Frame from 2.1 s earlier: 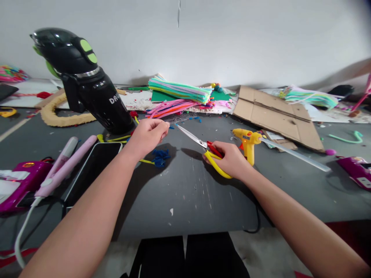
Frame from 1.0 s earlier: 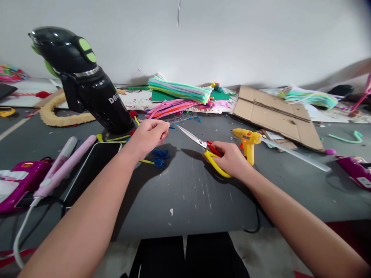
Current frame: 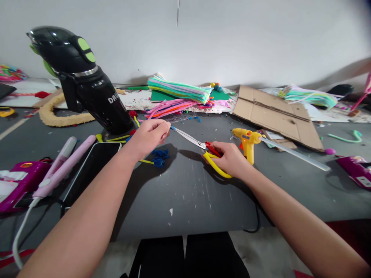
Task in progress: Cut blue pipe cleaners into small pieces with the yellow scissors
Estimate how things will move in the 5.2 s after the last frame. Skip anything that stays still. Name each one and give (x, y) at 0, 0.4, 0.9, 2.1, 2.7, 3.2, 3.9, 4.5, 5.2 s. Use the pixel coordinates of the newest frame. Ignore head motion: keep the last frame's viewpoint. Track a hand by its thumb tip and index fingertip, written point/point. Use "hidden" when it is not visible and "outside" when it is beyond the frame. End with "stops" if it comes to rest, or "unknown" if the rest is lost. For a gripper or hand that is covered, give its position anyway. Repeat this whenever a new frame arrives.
right hand: (207, 157)/(219, 157) (206, 157)/(216, 158) (207, 158)/(219, 158) (206, 157)/(218, 158) (207, 157)/(218, 157) (207, 156)/(219, 157) (207, 156)/(212, 154) (208, 156)/(210, 151) (206, 156)/(209, 151)

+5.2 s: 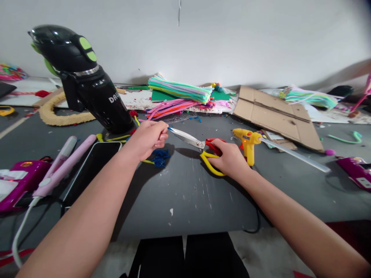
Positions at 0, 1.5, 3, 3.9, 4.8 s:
short blue pipe cleaner piece: (170, 129) (171, 127) (172, 128) (172, 128) (163, 141)
left hand: (171, 128)/(161, 133) (172, 127)/(165, 133) (173, 128)/(165, 133) (172, 128)/(162, 131) (159, 141)/(153, 146)

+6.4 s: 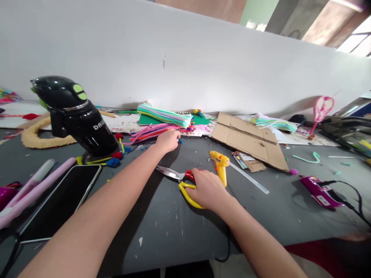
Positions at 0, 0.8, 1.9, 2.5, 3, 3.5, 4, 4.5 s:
yellow and red scissors: (183, 180) (185, 173) (187, 161) (186, 166) (183, 169) stops
short blue pipe cleaner piece: (180, 141) (161, 137) (149, 148) stops
left hand: (177, 140)/(180, 139) (161, 138)/(162, 139) (151, 152)/(150, 147) (148, 148)/(147, 153) (149, 147)/(148, 151) stops
right hand: (190, 187)/(195, 184) (189, 180)/(194, 176) (186, 170)/(191, 167) (186, 174)/(190, 172) (183, 178)/(189, 176) stops

